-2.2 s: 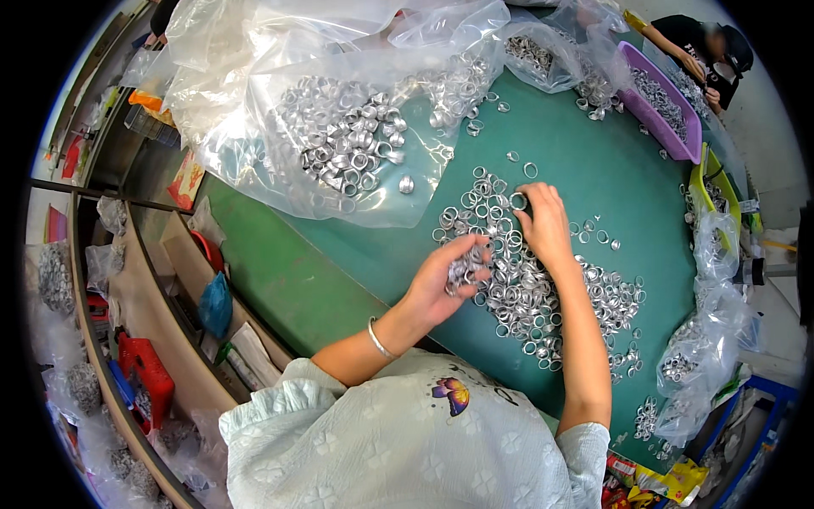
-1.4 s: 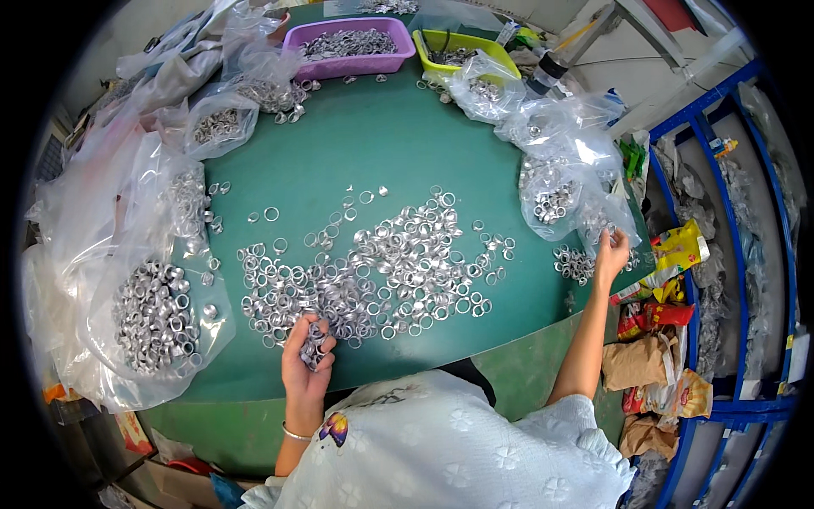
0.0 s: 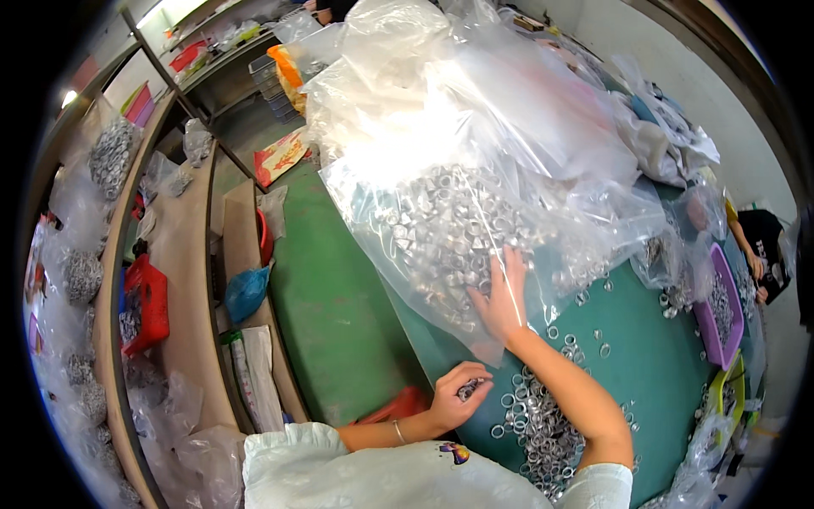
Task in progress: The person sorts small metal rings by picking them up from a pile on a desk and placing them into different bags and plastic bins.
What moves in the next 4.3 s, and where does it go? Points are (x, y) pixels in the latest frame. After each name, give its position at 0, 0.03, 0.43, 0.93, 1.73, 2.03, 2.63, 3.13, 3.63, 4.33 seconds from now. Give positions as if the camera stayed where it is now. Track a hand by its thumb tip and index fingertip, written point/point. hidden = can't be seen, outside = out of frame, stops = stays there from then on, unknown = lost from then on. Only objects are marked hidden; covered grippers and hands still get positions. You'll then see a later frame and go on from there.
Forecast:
large clear plastic bag of metal rings: (448, 242) (450, 239) (443, 232) (438, 228) (422, 219) (451, 213) stops
handful of silver rings: (468, 388) (472, 385) (487, 364) (474, 314) (479, 323) (514, 340) hidden hidden hidden hidden
left hand: (490, 384)/(488, 376) (494, 383)/(489, 374) (511, 354)/(513, 364) (490, 308)/(478, 277) (489, 318)/(490, 314) (532, 344)/(544, 331) (566, 269)/(548, 224) (581, 253)/(584, 234) (573, 254)/(576, 235) (678, 299)/(685, 261)
right hand: (474, 292)/(495, 256) (471, 288)/(492, 251) (452, 277)/(476, 235) (443, 263)/(457, 220) (458, 238)/(460, 207) (547, 352)/(551, 337) (583, 295)/(609, 269) (567, 285)/(588, 260) (544, 335)/(546, 306) (671, 309)/(682, 292)

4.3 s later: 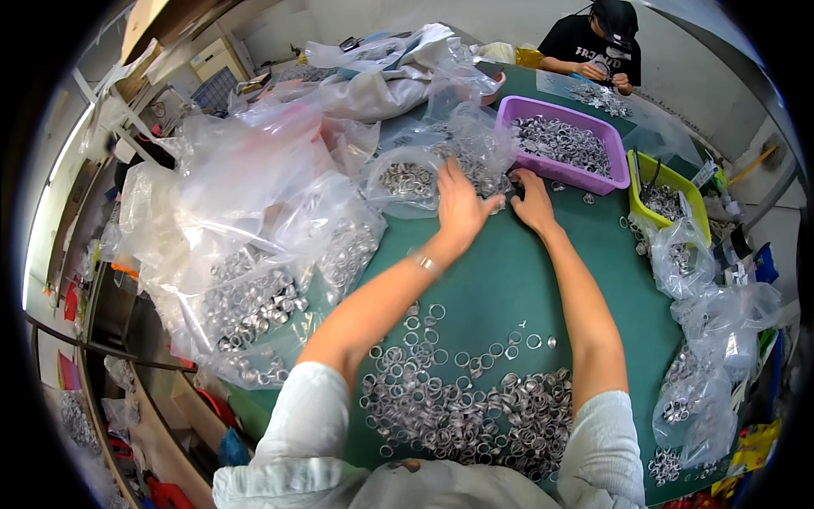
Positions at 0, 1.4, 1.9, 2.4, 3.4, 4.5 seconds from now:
small clear bag of metal rings: (477, 153) (466, 136) (473, 149) stops
small crumpled clear bag of metal parts: (680, 258) (680, 258) (680, 258) (680, 258) (697, 252) (688, 252)
left hand: (493, 189)/(460, 154) (444, 122)/(452, 123) (461, 149)/(464, 150) (515, 240)/(516, 217) (533, 242)/(539, 225) (645, 255)/(653, 223)
right hand: (516, 197)/(516, 171) (480, 178)/(486, 163) (546, 239)/(541, 234) (628, 246)/(650, 236) (718, 247)/(725, 254) (636, 262)/(651, 258)

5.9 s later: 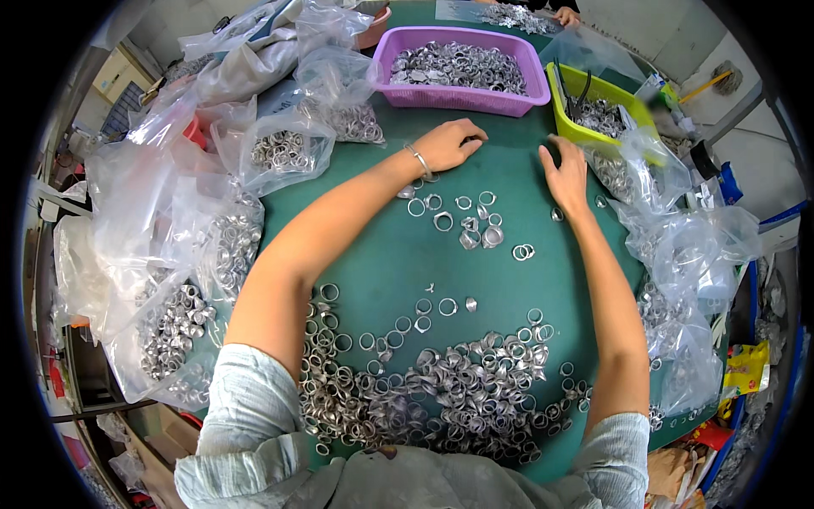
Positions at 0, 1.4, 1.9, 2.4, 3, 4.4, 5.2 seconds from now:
small crumpled clear bag of metal parts: (632, 168) (632, 168) (619, 161) (650, 161) (674, 185) (645, 186) (635, 177)
left hand: (478, 144)/(483, 135) (461, 223)/(474, 204) (433, 252)/(451, 232) (481, 228)/(497, 213) (615, 195)/(634, 179) (550, 181)/(554, 167) (506, 145)/(511, 121)
right hand: (543, 148)/(553, 138) (472, 206)/(469, 183) (624, 167)/(669, 157) (692, 153)/(695, 157) (709, 192)/(706, 196) (665, 197)/(666, 197) (525, 145)/(533, 129)

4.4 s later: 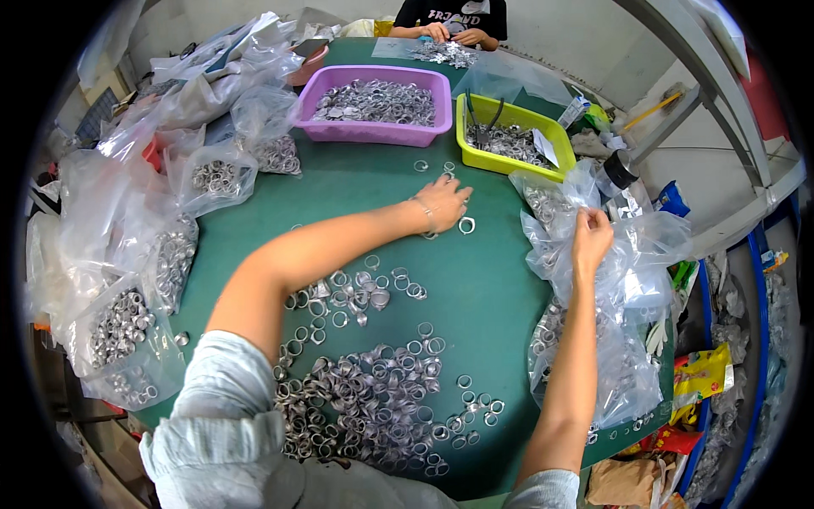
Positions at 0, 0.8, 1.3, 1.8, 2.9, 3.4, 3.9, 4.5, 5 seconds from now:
small crumpled clear bag of metal parts: (557, 204) (535, 193) stops
small bunch of wide silver rings: hidden hidden hidden hidden (424, 362) (398, 340) (379, 352) (314, 336) (308, 318)
left hand: (460, 206)/(465, 193) (416, 174)/(423, 151) (345, 321)/(359, 282) (307, 246)/(314, 226) (318, 316)/(332, 306) (326, 307)/(332, 289) (294, 365)/(289, 337) (250, 333)/(264, 329) (254, 314)/(258, 331)
right hand: (580, 213)/(582, 214) (433, 173)/(445, 158) (357, 318)/(356, 289) (384, 360)/(379, 339) (415, 346)/(422, 350) (386, 318)/(386, 331) (366, 317)/(368, 330) (303, 338)/(309, 338) (308, 328)/(303, 308)

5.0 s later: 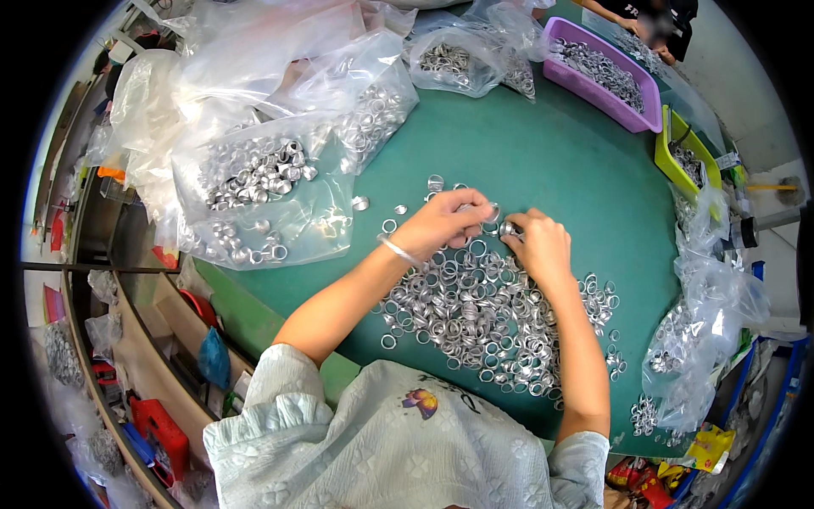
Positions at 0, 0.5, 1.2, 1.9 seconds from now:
small bunch of wide silver rings: (511, 230) (435, 297) (271, 174) hidden
silver ring with a round face: (360, 202) (360, 202) (360, 202) (345, 192)
left hand: (489, 208)/(478, 225) (440, 262)/(465, 268) (282, 174)/(270, 161) (340, 195)/(347, 187)
right hand: (508, 240)/(510, 219) (446, 318)/(434, 284) (446, 184)/(449, 177) (453, 222)/(450, 203)

